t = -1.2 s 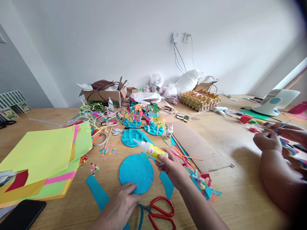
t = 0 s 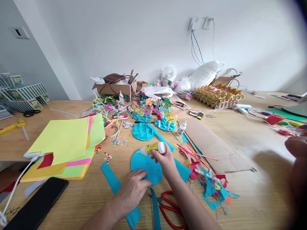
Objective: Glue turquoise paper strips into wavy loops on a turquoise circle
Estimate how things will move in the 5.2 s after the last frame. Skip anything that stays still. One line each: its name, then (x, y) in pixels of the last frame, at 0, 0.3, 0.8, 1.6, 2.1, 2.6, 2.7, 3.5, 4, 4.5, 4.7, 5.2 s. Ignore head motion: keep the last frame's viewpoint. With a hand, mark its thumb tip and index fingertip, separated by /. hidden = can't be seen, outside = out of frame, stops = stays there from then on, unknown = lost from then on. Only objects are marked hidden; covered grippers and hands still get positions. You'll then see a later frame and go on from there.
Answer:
white glue bottle with yellow label: (153, 149) (151, 150) (149, 149) (146, 147) (143, 146) (143, 145) (143, 145) (141, 142) (141, 142) stops
narrow turquoise paper strip: (156, 208) (158, 206) (157, 204) stops
left hand: (146, 185)/(152, 186) (146, 181)/(152, 182) (145, 180)/(151, 181) (145, 179)/(150, 179) (145, 178)/(150, 179) stops
right hand: (152, 149)/(156, 148) (147, 152)/(153, 150) (144, 152)/(151, 151) (140, 150)/(147, 148) (137, 150)/(145, 148) (138, 152)/(142, 143) (139, 152)/(142, 144) (136, 149)/(141, 144) (135, 148)/(140, 145) stops

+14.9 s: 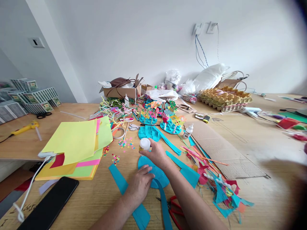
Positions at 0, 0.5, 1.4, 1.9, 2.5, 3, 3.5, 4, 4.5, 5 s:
white glue bottle with yellow label: (144, 145) (147, 144) (148, 145) (148, 145) (148, 145) (147, 145) (148, 144) (149, 142) (152, 141) (147, 144)
right hand: (140, 151)/(144, 148) (141, 152)/(144, 146) (142, 152)/(145, 147) (142, 151)/(145, 148) (142, 150)/(145, 148) (142, 149)/(144, 147) (142, 147)/(144, 146) (143, 146)/(145, 143) (145, 144)/(148, 141) (142, 149)/(146, 146)

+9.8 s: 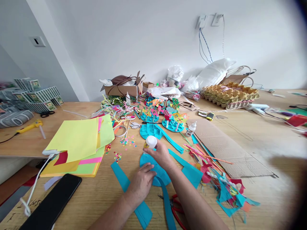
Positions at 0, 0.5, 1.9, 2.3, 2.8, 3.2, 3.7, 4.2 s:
white glue bottle with yellow label: (150, 143) (151, 143) (149, 143) (148, 143) (148, 143) (150, 142) (157, 140) (159, 142)
left hand: (151, 175)/(158, 175) (151, 175)/(158, 175) (151, 176)/(158, 175) (151, 176)/(157, 175) (151, 176)/(158, 175) (151, 175)/(158, 175) (151, 176)/(159, 176) (157, 176)/(159, 169)
right hand: (144, 148)/(147, 145) (143, 149)/(147, 144) (143, 146)/(146, 143) (143, 146)/(146, 144) (142, 146)/(145, 145) (143, 146)/(146, 144) (152, 140)/(153, 138) (163, 134)/(159, 137)

